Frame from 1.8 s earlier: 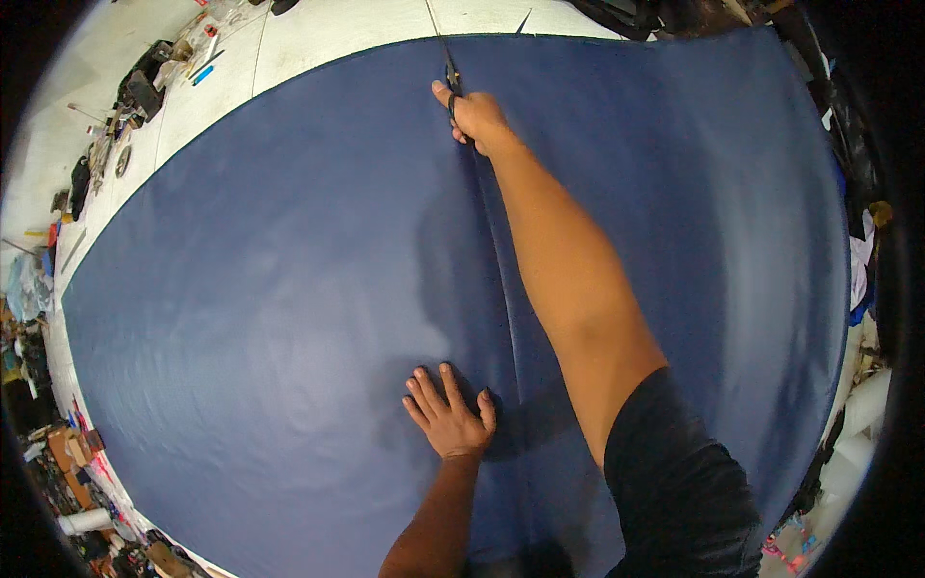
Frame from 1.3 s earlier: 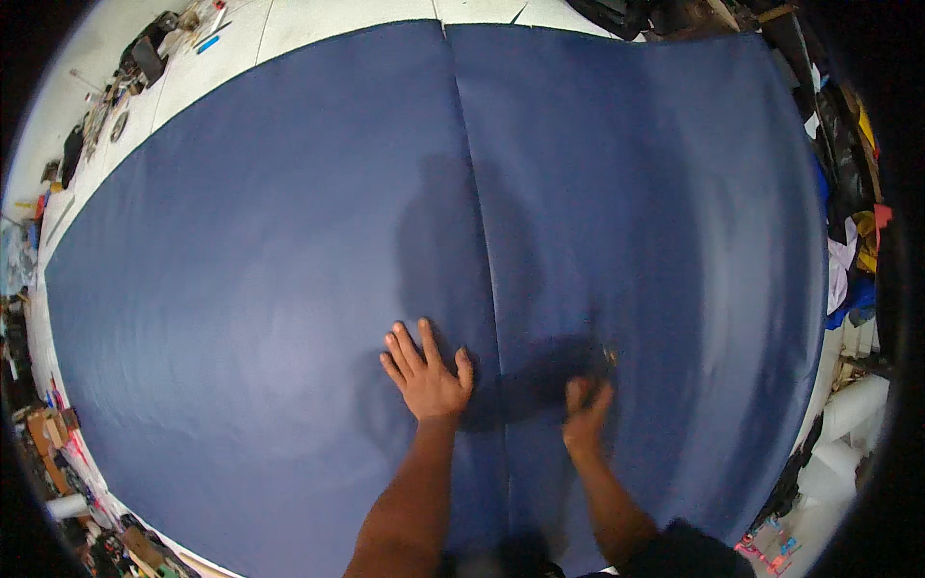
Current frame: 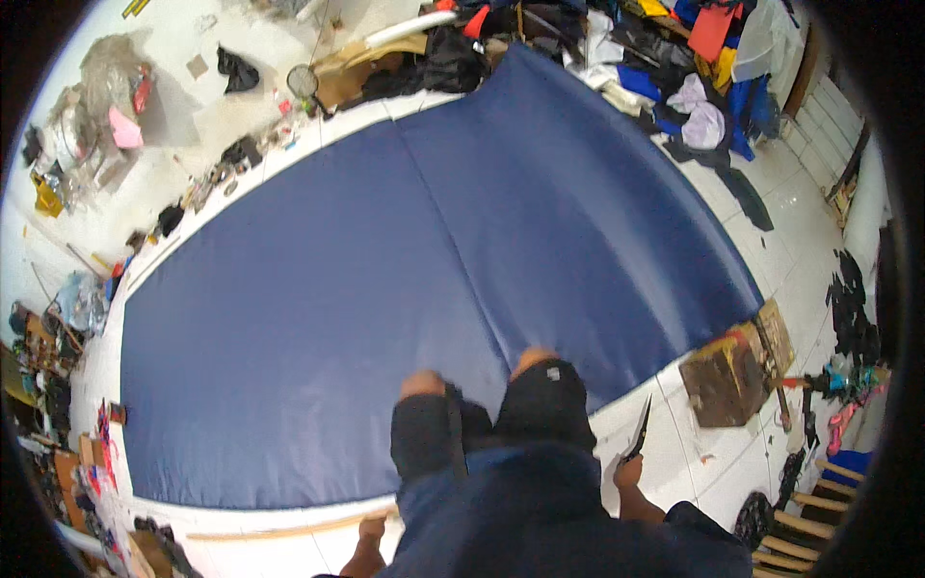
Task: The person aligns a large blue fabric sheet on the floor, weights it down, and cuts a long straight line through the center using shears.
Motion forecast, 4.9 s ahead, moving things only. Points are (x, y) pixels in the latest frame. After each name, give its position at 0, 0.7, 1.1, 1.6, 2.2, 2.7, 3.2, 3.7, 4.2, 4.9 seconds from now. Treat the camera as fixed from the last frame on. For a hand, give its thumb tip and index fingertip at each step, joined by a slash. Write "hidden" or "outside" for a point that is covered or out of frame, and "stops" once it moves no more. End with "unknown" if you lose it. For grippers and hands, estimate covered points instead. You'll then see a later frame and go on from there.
black-handled shears: (637, 436) (618, 454) (618, 454) hidden hidden hidden hidden hidden hidden hidden
blue fabric sheet on a roll: (585, 231) (585, 231) (571, 211) (554, 82) (493, 10) (471, 58) (369, 95) (181, 142) (128, 240) (69, 288)
left hand: (385, 519)/(378, 519) (427, 452)/(410, 428) (438, 520)/(425, 496) (543, 438)/(511, 423) (646, 154)/(584, 100) outside (121, 549)/(127, 554) (134, 537)/(143, 544) (65, 459)/(69, 464) (85, 484)/(87, 486)
right hand: (620, 456)/(630, 455) (572, 419)/(576, 410) (606, 358)/(612, 364) (719, 218)/(714, 240) (567, 82)/(574, 103) (605, 197)/(598, 193) (415, 194)/(428, 190) (184, 215)/(193, 209) (142, 360)/(151, 353) (87, 364)/(90, 362)

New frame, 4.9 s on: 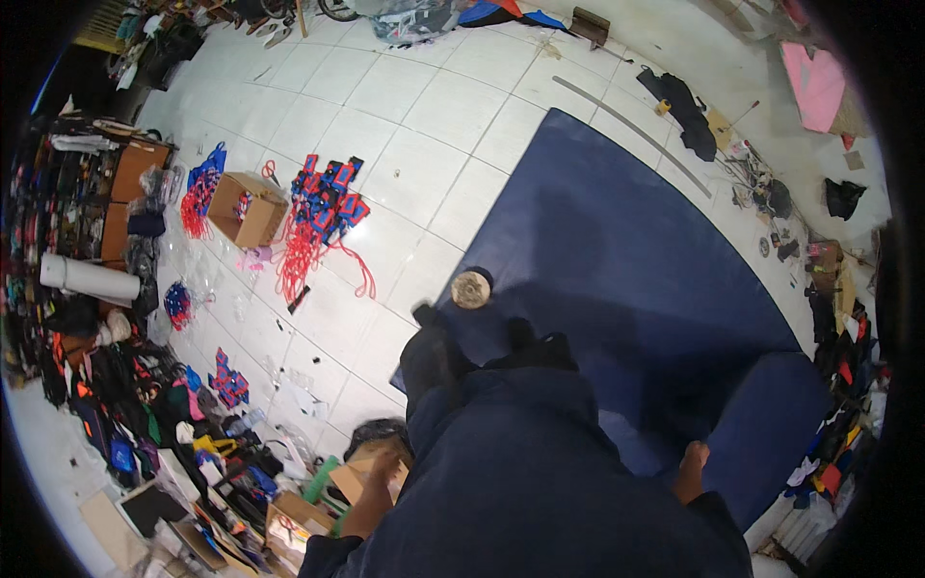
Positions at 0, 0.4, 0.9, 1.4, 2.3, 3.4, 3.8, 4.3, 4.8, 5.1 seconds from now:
blue fabric sheet on a roll: (766, 433) (746, 410) (674, 397) (649, 387) (525, 350) (563, 315) (568, 307) (558, 278) (565, 304) (568, 312)
left hand: (401, 446)/(407, 450) (304, 250)/(301, 249) (302, 180)/(305, 176) (380, 174)/(397, 178) (526, 255)/(531, 243) (531, 201)/(532, 211) (580, 172)/(584, 178) (512, 136)/(519, 127) (564, 120)/(567, 119) (546, 187)/(550, 190)
right hand: (691, 448)/(695, 452) (634, 438)/(637, 444) (481, 365)/(486, 372) (426, 310)/(429, 319) (412, 367)/(418, 373) (414, 376)/(415, 383) (407, 372)/(407, 379) (401, 374)/(400, 380) (436, 343)/(440, 348) (436, 347)/(441, 352)

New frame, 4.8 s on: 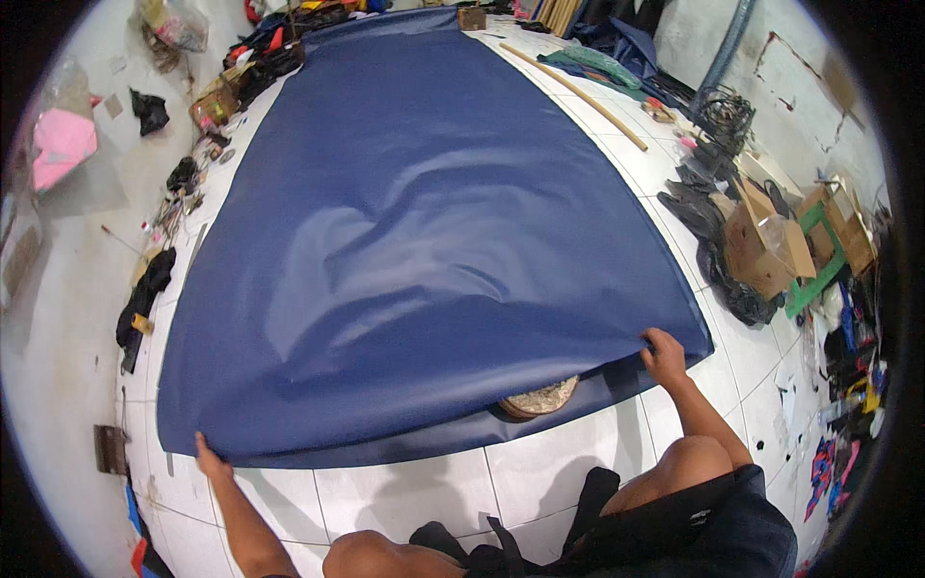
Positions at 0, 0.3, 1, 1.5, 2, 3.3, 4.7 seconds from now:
blue fabric sheet on a roll: (426, 224) (434, 218) (441, 208) (469, 244) (500, 253) (543, 254) (442, 317)
round metal weight: (539, 397) (539, 397) (528, 389) (552, 452) (542, 492) stops
left hand: (195, 429)/(201, 429) (298, 404)/(304, 399) (351, 400)/(362, 407) (354, 411)/(363, 422) (359, 419)/(355, 434) (347, 444)/(346, 453) (319, 455)/(325, 469)
right hand: (645, 350)/(645, 336) (649, 344)/(647, 331) (530, 387)/(540, 359) (551, 464)/(556, 442) (560, 437)/(564, 425) (693, 356)/(707, 353) (597, 408)/(594, 386)

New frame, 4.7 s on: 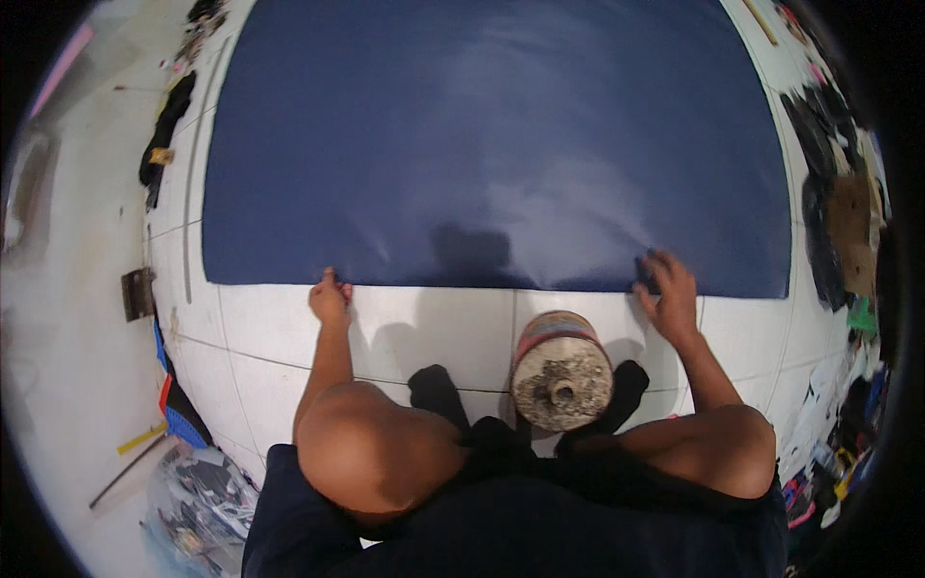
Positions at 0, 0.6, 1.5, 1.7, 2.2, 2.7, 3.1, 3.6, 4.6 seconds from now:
blue fabric sheet on a roll: (491, 116) (433, 83) (504, 43) outside stops
round metal weight: (561, 371) (564, 370) (570, 241) (559, 229) stops
left hand: (327, 267)/(331, 282) (342, 259)/(342, 275) (325, 280)/(322, 293) (346, 264)/(336, 266) (491, 486)/(444, 454) (576, 31)/(513, 87) unknown
right hand: (650, 286)/(656, 259) (581, 405)/(578, 380) (566, 245)/(584, 219) (584, 264)/(586, 216) (764, 523)/(756, 513) (863, 405)/(850, 414) unknown

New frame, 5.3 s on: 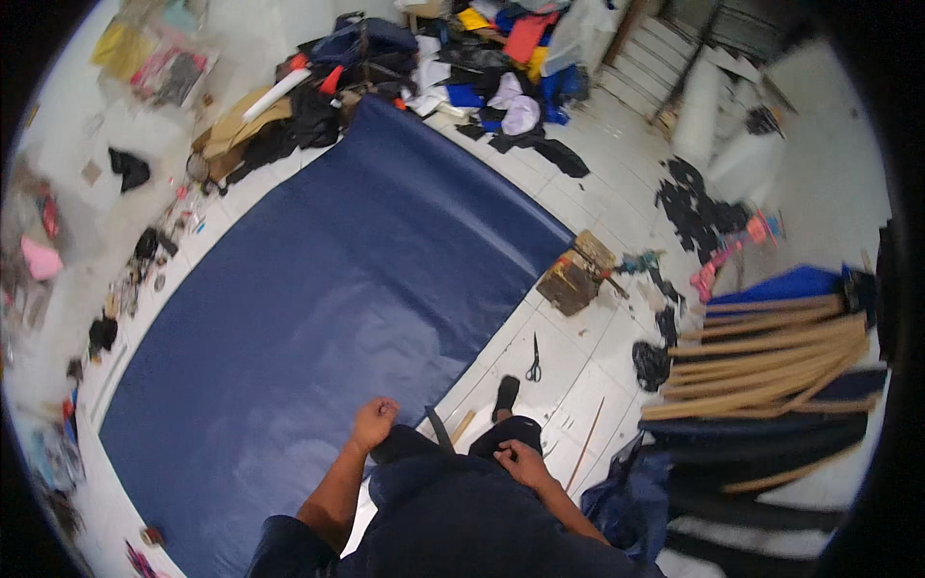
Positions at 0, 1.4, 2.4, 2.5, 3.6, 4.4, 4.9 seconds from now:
blue fabric sheet on a roll: (318, 325) (401, 345) (327, 386) stops
long cardboard tube: (460, 431) (460, 431) (395, 486) (391, 484) (343, 344) (367, 313) (355, 458)
left hand: (395, 407)/(392, 409) (392, 449)/(375, 448) (383, 486)/(383, 501) (378, 483)/(378, 498) (372, 442)/(357, 454) (385, 447)/(370, 461) (375, 469)/(368, 471)
right hand: (497, 456)/(504, 447) (468, 373)/(455, 363) (447, 431)/(429, 427) (442, 427)/(427, 424) (413, 341)/(408, 330) (447, 341)/(446, 328) (417, 410)/(402, 406)

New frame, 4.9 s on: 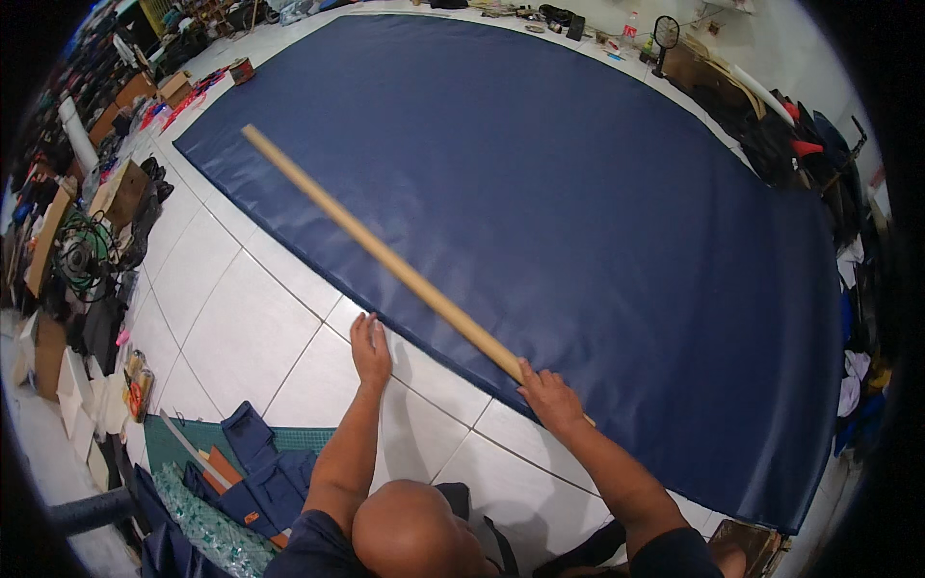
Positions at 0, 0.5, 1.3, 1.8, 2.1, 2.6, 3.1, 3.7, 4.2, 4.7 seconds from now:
black-handled shears: hidden hidden hidden (618, 570) (618, 570) (618, 570) (618, 570) (618, 570) (666, 552) (669, 507)
long cardboard tube: (397, 267) (391, 227) (603, 175) (727, 319) (649, 246) (387, 327) (342, 375) (317, 367) stops
left hand: (378, 325)/(371, 314) (394, 275)/(362, 261) (395, 282)/(363, 264) (399, 314)/(369, 291) (412, 336)/(381, 306) (404, 340)/(371, 333) (374, 341)/(341, 321) (561, 451)/(582, 430) (605, 478)/(625, 462) (614, 467)/(618, 462)
right hand: (521, 393)/(524, 361) (505, 307)/(506, 277) (636, 294)/(652, 278) (696, 432)/(711, 425) (653, 426)/(672, 407) (525, 434)/(522, 409) (663, 441)/(661, 426) outside (609, 538)/(610, 536) (628, 570)/(633, 542)

